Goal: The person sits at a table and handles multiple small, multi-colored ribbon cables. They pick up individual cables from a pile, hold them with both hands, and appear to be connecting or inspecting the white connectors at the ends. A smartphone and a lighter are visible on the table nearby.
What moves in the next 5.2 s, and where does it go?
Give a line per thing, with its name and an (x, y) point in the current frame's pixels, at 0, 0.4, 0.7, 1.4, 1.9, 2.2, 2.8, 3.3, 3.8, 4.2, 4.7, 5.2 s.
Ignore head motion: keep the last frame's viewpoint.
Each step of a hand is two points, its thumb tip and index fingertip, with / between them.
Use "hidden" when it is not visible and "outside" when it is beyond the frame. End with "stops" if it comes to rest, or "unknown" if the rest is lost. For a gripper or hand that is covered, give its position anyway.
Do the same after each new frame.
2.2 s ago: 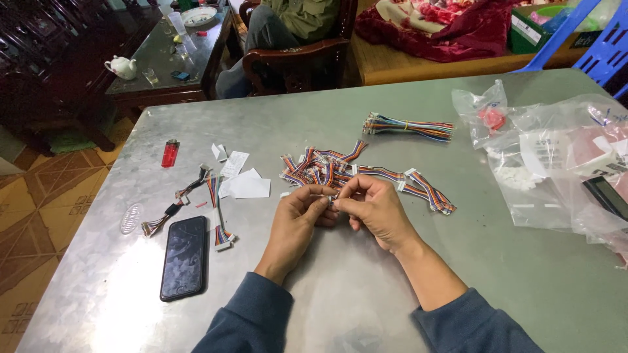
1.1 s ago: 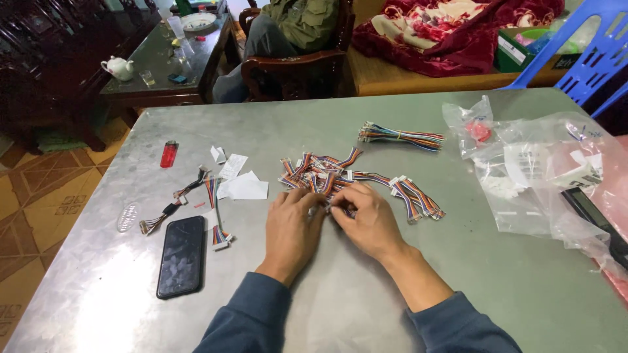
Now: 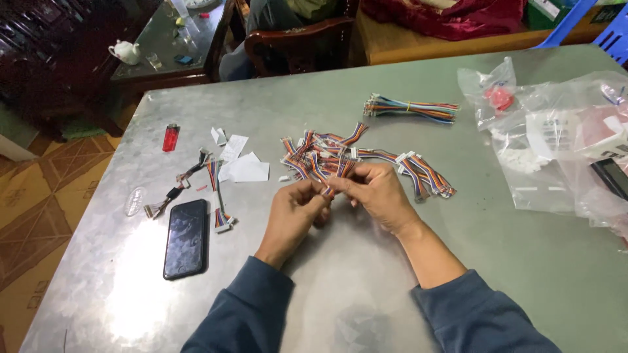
multi-colored ribbon cable: (335, 179) (332, 186) (352, 169) (356, 160) (355, 163) (347, 167) (342, 172) (342, 173) (340, 174) (334, 171) (340, 168) (339, 169)
small white connector: (284, 178) (284, 178) (284, 178) (297, 176) (306, 175) (312, 174) (315, 174) (316, 175) (319, 177) stops
left hand: (330, 195)/(332, 197) (335, 196)/(337, 199) (322, 186)/(325, 187) (315, 202)/(305, 195) (311, 182)/(307, 175) (311, 175)/(319, 168) (312, 173)/(319, 166) (313, 174)/(318, 168) (316, 175)/(320, 171) (319, 174)/(323, 166) (324, 181)/(327, 164) (325, 183)/(327, 164)
right hand: (326, 181)/(336, 185) (326, 170)/(332, 178) (361, 145)/(350, 162) (343, 165)/(346, 166) (334, 174)/(338, 170) (327, 176)/(333, 173) (322, 181)/(326, 178) (321, 183)/(326, 178) (323, 186)/(326, 180) (324, 181)/(328, 181) (333, 178)/(336, 176) (334, 184)/(337, 181)

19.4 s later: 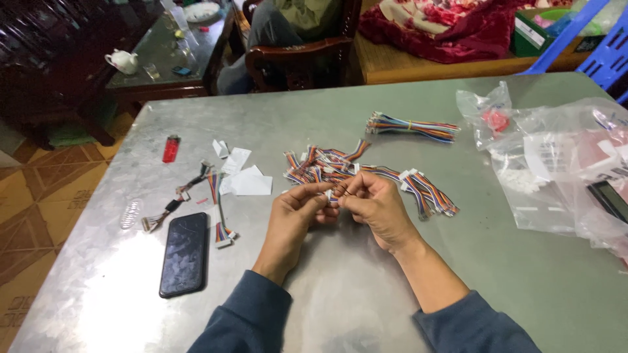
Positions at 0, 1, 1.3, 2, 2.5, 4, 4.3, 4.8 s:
multi-colored ribbon cable: (339, 191) (338, 192) (338, 193) (338, 194) (338, 194) (339, 195) (339, 196) (375, 186)
small white connector: (329, 195) (331, 195) (331, 198) (329, 197) (329, 198) (331, 198) (331, 199) (366, 190)
left hand: (326, 198)/(330, 186) (327, 192)/(332, 187) (326, 193)/(331, 190) (326, 196)/(331, 186) (326, 196)/(332, 187) (327, 197)/(332, 188) (326, 197)/(333, 188) (320, 189)/(321, 176)
right hand: (338, 203)/(347, 201) (333, 203)/(340, 199) (335, 200)/(341, 198) (339, 203)/(347, 203) (338, 204)/(347, 204) (340, 203)/(345, 202) (339, 204)/(343, 202) (368, 186)/(374, 180)

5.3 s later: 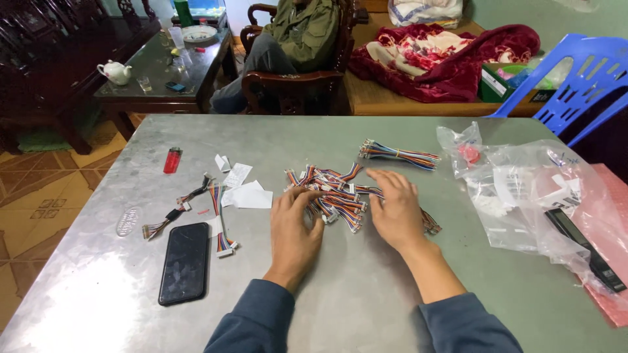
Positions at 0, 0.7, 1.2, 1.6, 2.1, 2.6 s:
multi-colored ribbon cable: hidden (334, 183) (332, 183) (335, 182) (333, 179) (310, 190)
left hand: (318, 217)/(323, 194) (319, 221)/(324, 202) (326, 225)/(330, 202) (328, 227)/(331, 205) (323, 219)/(317, 189) (295, 200)/(301, 188)
right hand: (373, 194)/(367, 171) (346, 197)/(345, 183) (349, 195)/(339, 185) (351, 192)/(345, 188) (349, 174)/(343, 176) (326, 230)/(329, 227)

